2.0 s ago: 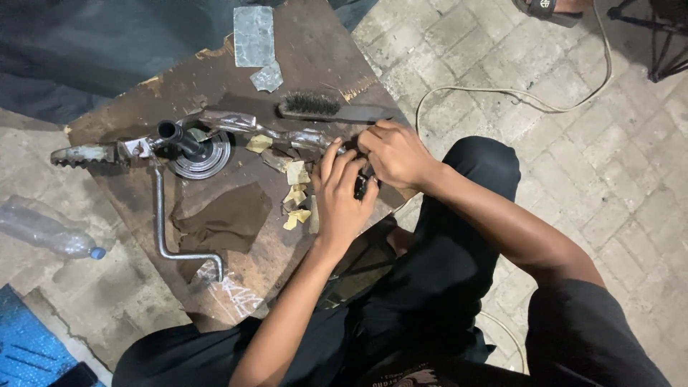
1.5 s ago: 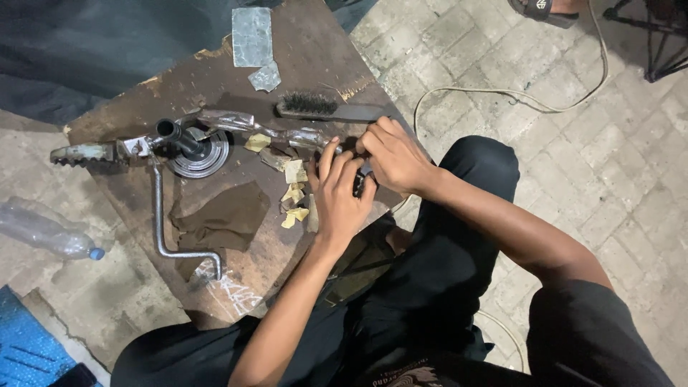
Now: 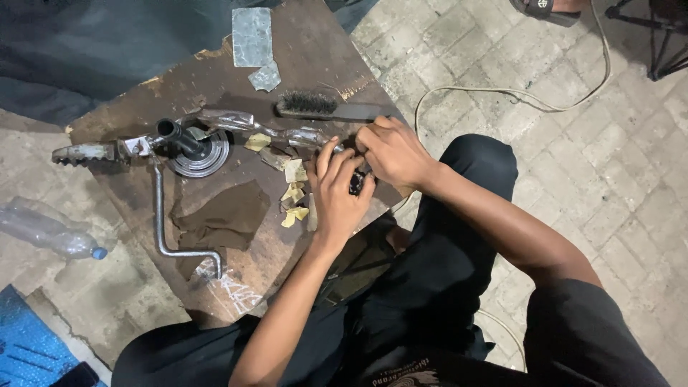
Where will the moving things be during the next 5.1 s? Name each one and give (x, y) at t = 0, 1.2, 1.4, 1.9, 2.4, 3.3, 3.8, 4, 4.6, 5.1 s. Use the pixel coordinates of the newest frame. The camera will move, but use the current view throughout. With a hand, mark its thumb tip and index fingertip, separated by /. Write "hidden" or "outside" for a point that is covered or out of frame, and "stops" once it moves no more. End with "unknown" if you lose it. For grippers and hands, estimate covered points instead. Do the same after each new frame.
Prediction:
small flat metal file: (364, 167) (364, 165) (364, 165) (364, 165) (364, 164) (365, 164) (364, 162) (365, 163) (379, 144) (381, 149)
right hand: (369, 148)/(367, 150) (369, 145)/(368, 147) (369, 141)/(367, 147) (368, 143)/(369, 146) (369, 142)/(371, 144) (369, 143)/(371, 145) (370, 140)/(369, 142) (371, 140)/(370, 143) (373, 150)/(379, 143) (373, 158)/(382, 158)

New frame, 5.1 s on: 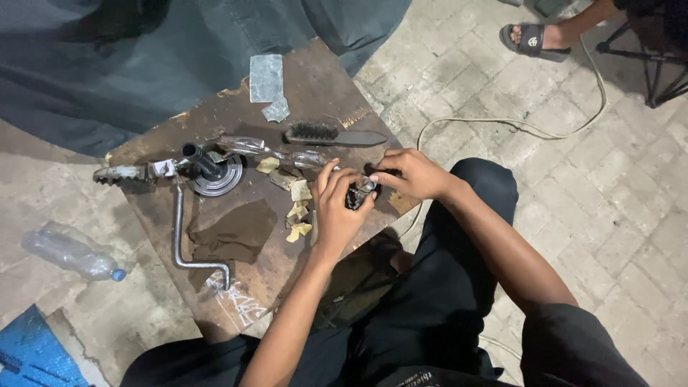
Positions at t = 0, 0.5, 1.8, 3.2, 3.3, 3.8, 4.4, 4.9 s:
chrome motorcycle footrest bar with pegs and side stand: (271, 152) (269, 154) (283, 135) (284, 141) stops
small flat metal file: (382, 171) (377, 172) (376, 193) (373, 211) (371, 210) (367, 211) (364, 212) (361, 210)
left hand: (375, 195)/(363, 180) (372, 202)/(361, 179) (352, 223)/(355, 197) (354, 222)/(356, 207) (354, 223)/(355, 208) (354, 226)/(351, 212) stops
right hand: (374, 178)/(382, 179) (381, 166)/(394, 176) (386, 194)/(380, 199) (364, 215)/(366, 217) (365, 214)/(366, 215) (368, 213)/(367, 211) (366, 211)/(367, 212) (363, 214)/(368, 215)

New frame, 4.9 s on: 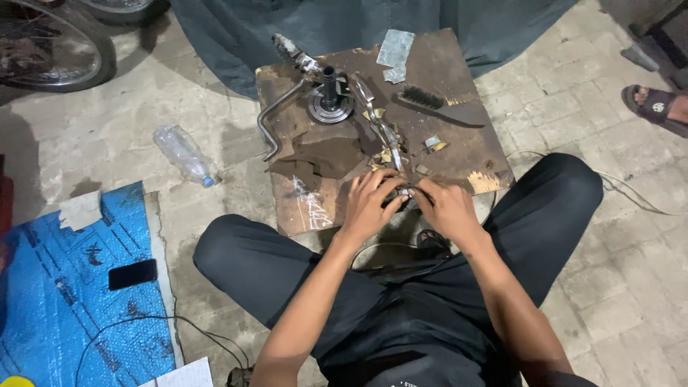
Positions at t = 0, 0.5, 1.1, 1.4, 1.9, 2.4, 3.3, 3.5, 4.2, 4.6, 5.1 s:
chrome motorcycle footrest bar with pegs and side stand: (371, 109) (373, 111) (369, 106) (363, 116) (368, 114) (369, 107) (359, 115) (358, 117) (360, 111) (357, 103) (357, 101)
small flat metal file: (415, 189) (416, 190) (427, 187) (418, 176) (410, 190) (414, 174) (404, 168) (402, 172) (403, 161) stops
left hand: (406, 196)/(405, 183) (406, 195)/(405, 186) (409, 189)/(404, 171) (403, 196)/(398, 171) (399, 209)/(399, 170) (399, 205)/(391, 158) (402, 211)/(389, 154) (405, 212)/(392, 155) (397, 208)/(391, 151) (389, 201)/(385, 144) (391, 197)/(387, 141)
right hand: (415, 193)/(420, 196) (416, 189)/(427, 200) (423, 186)/(429, 203) (421, 172)/(439, 190) (405, 190)/(423, 194) (406, 175)/(413, 184) (410, 166)/(406, 170) (409, 170)/(402, 171) (415, 163)/(414, 167) (411, 162)/(410, 166) (403, 166)/(406, 167)

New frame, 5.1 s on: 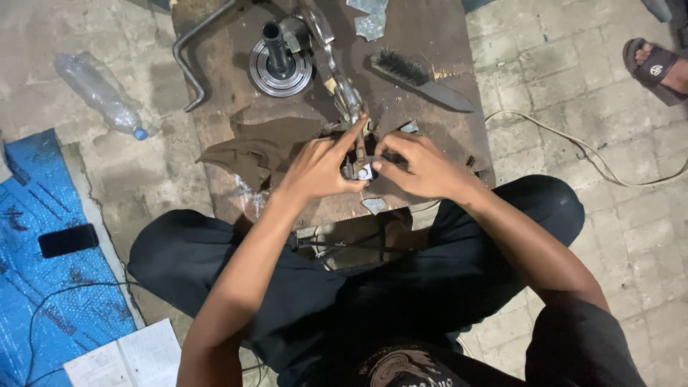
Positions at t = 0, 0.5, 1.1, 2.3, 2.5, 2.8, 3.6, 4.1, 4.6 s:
small flat metal file: (383, 159) (377, 172) (373, 174) (376, 169) stops
left hand: (361, 188)/(363, 116) (363, 186)/(367, 136) (359, 185)/(366, 148) stops
right hand: (379, 163)/(382, 161) (376, 179)/(384, 176) (374, 185)/(381, 179) (372, 179)/(376, 177) (370, 176)/(374, 173) (371, 179)/(376, 177) (373, 174)/(378, 171) (373, 179)/(378, 177) (372, 179)/(377, 177)

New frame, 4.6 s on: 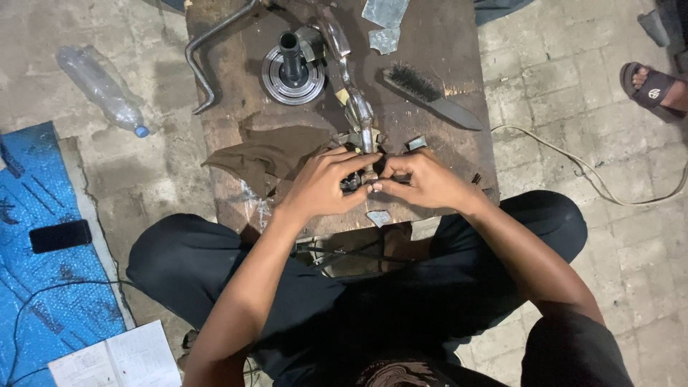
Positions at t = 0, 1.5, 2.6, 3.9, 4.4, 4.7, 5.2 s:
small flat metal file: (389, 180) (402, 146) (386, 126) stops
left hand: (366, 187)/(378, 157) (370, 172)/(375, 148) (373, 182)/(372, 178) (378, 183)/(379, 174) (375, 179)/(379, 170) (376, 175)/(375, 165) (364, 195)/(358, 165)
right hand: (381, 188)/(386, 186) (405, 146)/(404, 139) (383, 181)/(383, 173) (385, 182)/(387, 168) (382, 184)/(382, 167) (380, 179)/(380, 171) (386, 176)/(379, 175)

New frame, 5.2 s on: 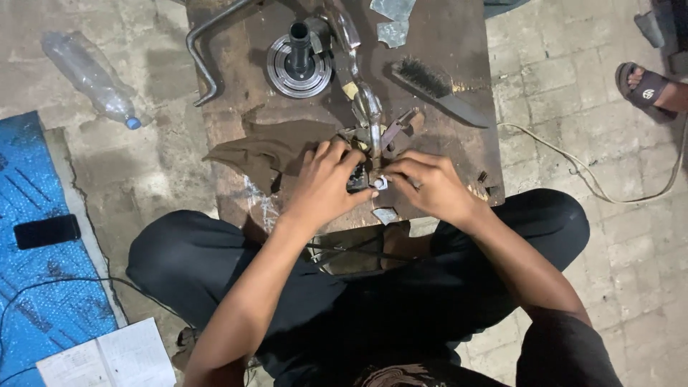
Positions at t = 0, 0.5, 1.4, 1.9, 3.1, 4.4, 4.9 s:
chrome motorcycle footrest bar with pegs and side stand: (354, 58) (357, 56) (364, 54) stops
small folded piece of sandpaper: (382, 172) (385, 171) (401, 163) (406, 161) stops
left hand: (367, 193)/(361, 162) (377, 188)/(372, 167) (397, 185)/(388, 158) (403, 179)/(393, 156) stops
right hand: (391, 174)/(384, 173) (394, 172)/(391, 177) (412, 168)/(408, 168) (409, 168)/(408, 165) (408, 162)/(408, 161) (412, 166)/(410, 163) (416, 167)/(412, 164)

